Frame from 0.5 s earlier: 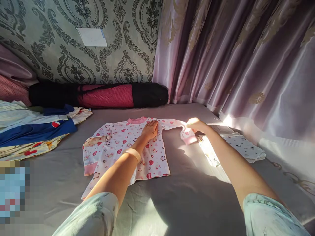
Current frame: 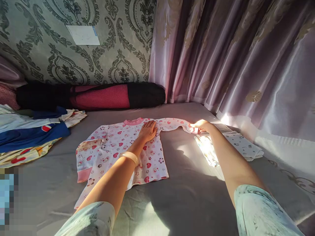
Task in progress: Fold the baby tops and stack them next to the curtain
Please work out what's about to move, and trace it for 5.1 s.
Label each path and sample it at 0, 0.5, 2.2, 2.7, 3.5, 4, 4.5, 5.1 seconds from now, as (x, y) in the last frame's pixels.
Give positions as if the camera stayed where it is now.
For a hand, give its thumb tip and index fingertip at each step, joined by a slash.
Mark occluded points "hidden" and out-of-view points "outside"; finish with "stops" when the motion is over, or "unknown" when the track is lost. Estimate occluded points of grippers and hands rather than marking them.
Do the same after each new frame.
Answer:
left hand: (156, 128)/(156, 122) (157, 128)/(156, 122) (159, 130)/(154, 122) (156, 134)/(153, 127) (83, 152)/(82, 149) (87, 157)/(76, 166) unknown

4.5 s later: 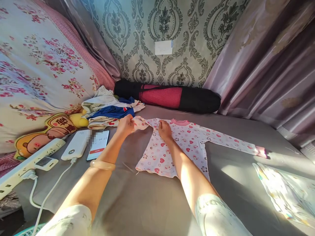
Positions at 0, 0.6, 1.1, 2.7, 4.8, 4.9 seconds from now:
right hand: (161, 124)/(159, 121) (161, 123)/(159, 121) (154, 126)/(158, 121) (156, 126)/(158, 121) (208, 181)/(218, 193) (208, 180)/(215, 189)

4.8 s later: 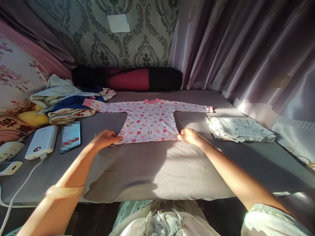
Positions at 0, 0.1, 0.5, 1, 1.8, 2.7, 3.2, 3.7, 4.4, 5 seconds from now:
right hand: (177, 136)/(183, 140) (176, 135)/(181, 138) (152, 127)/(151, 119) (164, 125)/(169, 118) (158, 111)/(162, 107) (151, 109)/(154, 105) (153, 104)/(156, 100) (138, 110)/(136, 107) (138, 105)/(137, 102) (188, 103)/(185, 102)

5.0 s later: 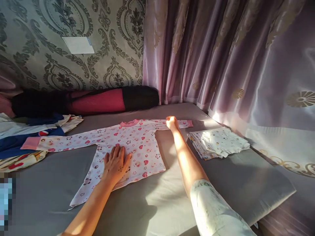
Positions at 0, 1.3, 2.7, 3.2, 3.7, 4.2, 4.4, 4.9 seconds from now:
left hand: (127, 155)/(123, 148) (130, 145)/(127, 148) (158, 129)/(151, 121) (131, 123)/(131, 123) (126, 130)/(114, 123) (122, 127)/(123, 122) (115, 126)/(114, 121) (113, 132)/(113, 130)
right hand: (168, 120)/(165, 119) (175, 118)/(175, 117) (169, 106)/(171, 107) (145, 113)/(146, 114) (148, 111)/(143, 115) (159, 110)/(155, 113) (157, 114)/(154, 115) (147, 126)/(146, 121)

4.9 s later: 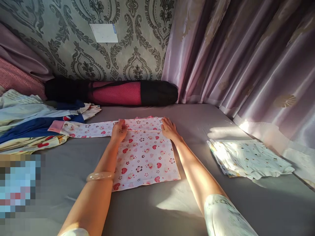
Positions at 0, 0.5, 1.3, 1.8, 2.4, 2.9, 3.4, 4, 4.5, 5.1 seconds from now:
left hand: (127, 126)/(128, 124) (126, 127)/(126, 125) (135, 127)/(135, 123) (135, 127)/(133, 123) unknown
right hand: (162, 125)/(161, 119) (163, 125)/(162, 120) (140, 128)/(139, 121) (155, 126)/(159, 120) (155, 124)/(159, 118) (146, 123)/(149, 117) (144, 123)/(147, 117) (134, 125)/(136, 119) (115, 129)/(119, 122) (115, 130)/(119, 122)

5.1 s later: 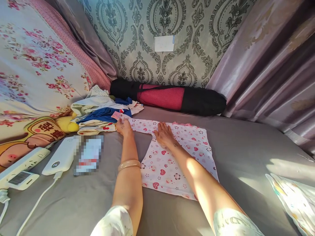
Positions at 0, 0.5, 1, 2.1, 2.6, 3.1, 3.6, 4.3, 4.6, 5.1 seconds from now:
left hand: (127, 119)/(121, 117) (128, 104)/(126, 101) (165, 105)/(162, 99) (169, 126)/(172, 122) (162, 129)/(165, 123) (174, 130)/(176, 123) (176, 132)/(174, 126) (171, 130)/(166, 124) (180, 133)/(178, 127) (177, 131)/(173, 125)
right hand: (155, 131)/(158, 124) (149, 134)/(157, 124) (179, 122)/(175, 121) unknown

